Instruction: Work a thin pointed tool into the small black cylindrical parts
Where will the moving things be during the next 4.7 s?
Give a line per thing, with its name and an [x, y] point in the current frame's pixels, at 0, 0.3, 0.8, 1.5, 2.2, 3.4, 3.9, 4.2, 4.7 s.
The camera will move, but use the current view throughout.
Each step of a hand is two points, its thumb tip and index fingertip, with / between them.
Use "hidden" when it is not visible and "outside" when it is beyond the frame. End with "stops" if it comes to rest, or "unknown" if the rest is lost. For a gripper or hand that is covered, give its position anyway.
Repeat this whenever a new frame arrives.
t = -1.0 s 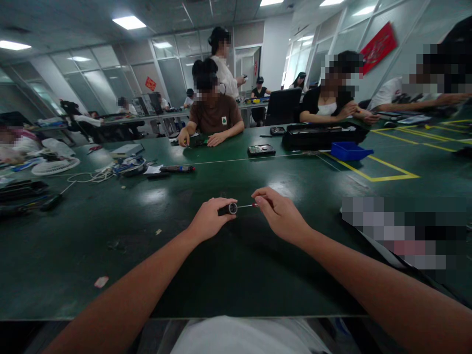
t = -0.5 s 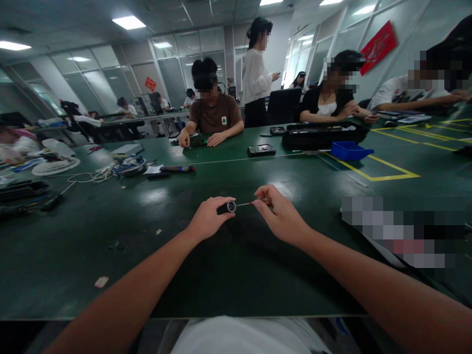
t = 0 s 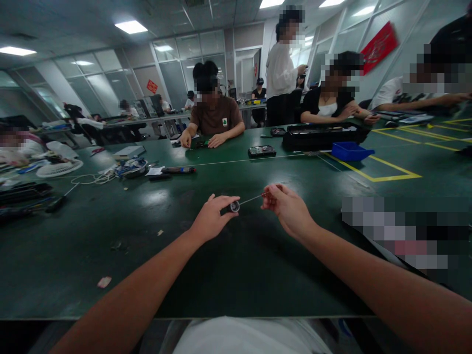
thin screwdriver with red collar: [263, 195] [259, 197] [255, 202] [254, 204] [255, 206] [264, 192] [272, 185] stops
small black cylinder with silver rim: [231, 207] [231, 207] [231, 208] [230, 210] [230, 209] [228, 204] [251, 221] [257, 223] [241, 217]
small round metal insert: hidden hidden hidden hidden hidden [262, 225] [262, 225] [264, 226] [244, 217]
left hand: [236, 214]/[241, 198] [237, 214]/[238, 195] [237, 214]/[240, 199] [236, 216]/[239, 202] [235, 216]/[238, 201] [234, 211]/[235, 200] [260, 229]/[261, 218] [266, 230]/[267, 225] [251, 223]/[250, 220]
right hand: [268, 185]/[265, 191] [263, 190]/[259, 194] [255, 197]/[262, 205] [257, 201]/[249, 193] [257, 200]/[250, 196] [271, 183]/[267, 188] [283, 178]/[277, 180] stops

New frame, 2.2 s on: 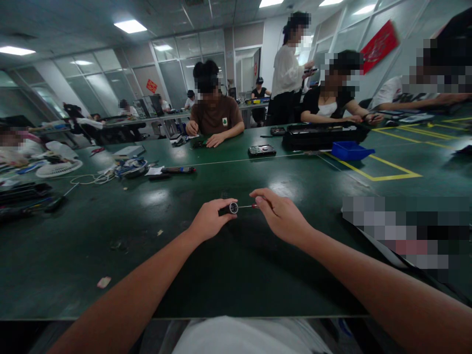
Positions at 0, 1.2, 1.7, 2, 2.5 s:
thin screwdriver with red collar: [255, 206] [264, 192] [272, 184] stops
small black cylinder with silver rim: [229, 208] [227, 204] [251, 221] [257, 223] [240, 217]
small round metal insert: hidden [261, 225] [261, 225] [264, 225] [244, 216]
left hand: [235, 215]/[238, 201] [234, 211]/[235, 200] [260, 228]/[260, 218] [265, 230]/[266, 224] [250, 223]/[250, 220]
right hand: [257, 200]/[249, 196] [271, 182]/[267, 187] [283, 177]/[277, 180] stops

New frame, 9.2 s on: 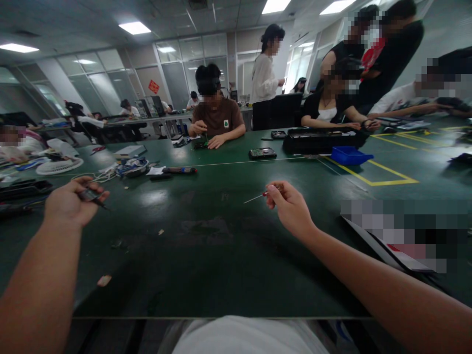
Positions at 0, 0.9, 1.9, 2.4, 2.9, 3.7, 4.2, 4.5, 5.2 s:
thin screwdriver with red collar: [264, 195] [268, 194] [256, 203] [257, 206] [256, 206] [257, 205] [256, 206] [254, 206] [262, 199]
small black cylinder with silver rim: [90, 196] [232, 205] [232, 209] [233, 211] [231, 209] [232, 210] [231, 210] [231, 209] [232, 206]
left hand: [93, 189]/[91, 183] [241, 214]/[241, 200] [240, 217]/[241, 202] [240, 219]/[243, 204] [238, 217]/[240, 202] [239, 218]/[241, 204] [238, 218]/[241, 204] [238, 217]/[240, 202] [237, 214]/[241, 200]
right hand: [269, 186]/[266, 190] [277, 186]/[272, 184] [260, 204]/[255, 203] [260, 200]/[255, 204] [260, 200]/[252, 202] [260, 200]/[254, 197] [259, 200]/[253, 201] [259, 202]/[254, 201] [268, 187]/[265, 193]

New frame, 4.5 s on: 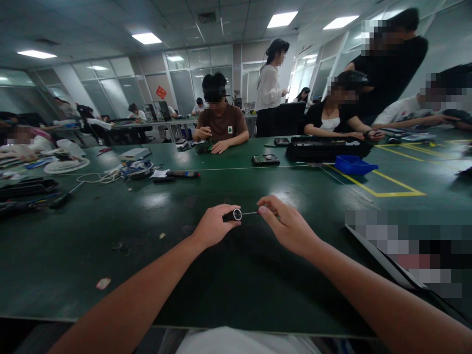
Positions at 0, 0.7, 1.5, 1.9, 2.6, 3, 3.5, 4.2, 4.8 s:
thin screwdriver with red collar: [257, 212] [265, 205] [260, 208] [258, 210] [258, 214] stops
right hand: [262, 209]/[257, 208] [272, 194]/[268, 200] [261, 203]/[265, 211] [259, 210]/[261, 210] [261, 208]/[257, 214] [259, 214]/[251, 205] [258, 214]/[251, 208] [259, 213]/[252, 206] [258, 215]/[254, 205]

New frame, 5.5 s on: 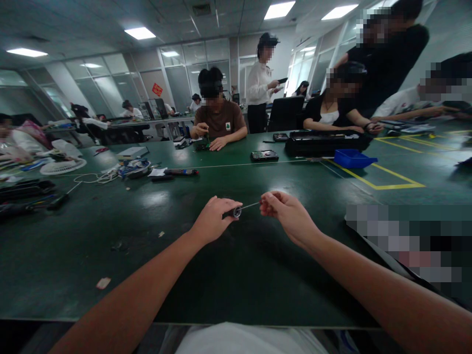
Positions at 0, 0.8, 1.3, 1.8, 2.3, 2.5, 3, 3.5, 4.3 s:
right hand: [265, 193]/[261, 199] [257, 203]/[262, 207] [260, 204]/[254, 205] [261, 204]/[255, 198] [262, 204]/[258, 194] [261, 201]/[260, 201] [267, 193]/[265, 199] [261, 202]/[262, 205] [263, 200]/[257, 204]

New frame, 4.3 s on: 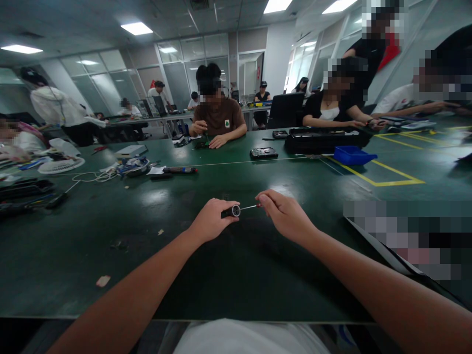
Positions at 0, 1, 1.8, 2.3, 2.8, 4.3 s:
thin screwdriver with red collar: [257, 206] [261, 200] [256, 203] [258, 204] [257, 203] [266, 194]
small black cylinder with silver rim: [232, 210] [234, 210] [232, 210] [231, 211] [231, 210] [243, 219]
left hand: [237, 218]/[241, 205] [239, 218]/[242, 204] [237, 217]/[240, 204] [237, 218]/[241, 205] [237, 217]/[239, 204] [251, 225]/[250, 217]
right hand: [261, 197]/[255, 202] [265, 190]/[263, 196] [259, 203]/[256, 200] [261, 198]/[254, 196] [263, 200]/[260, 191] [268, 189]/[270, 188]

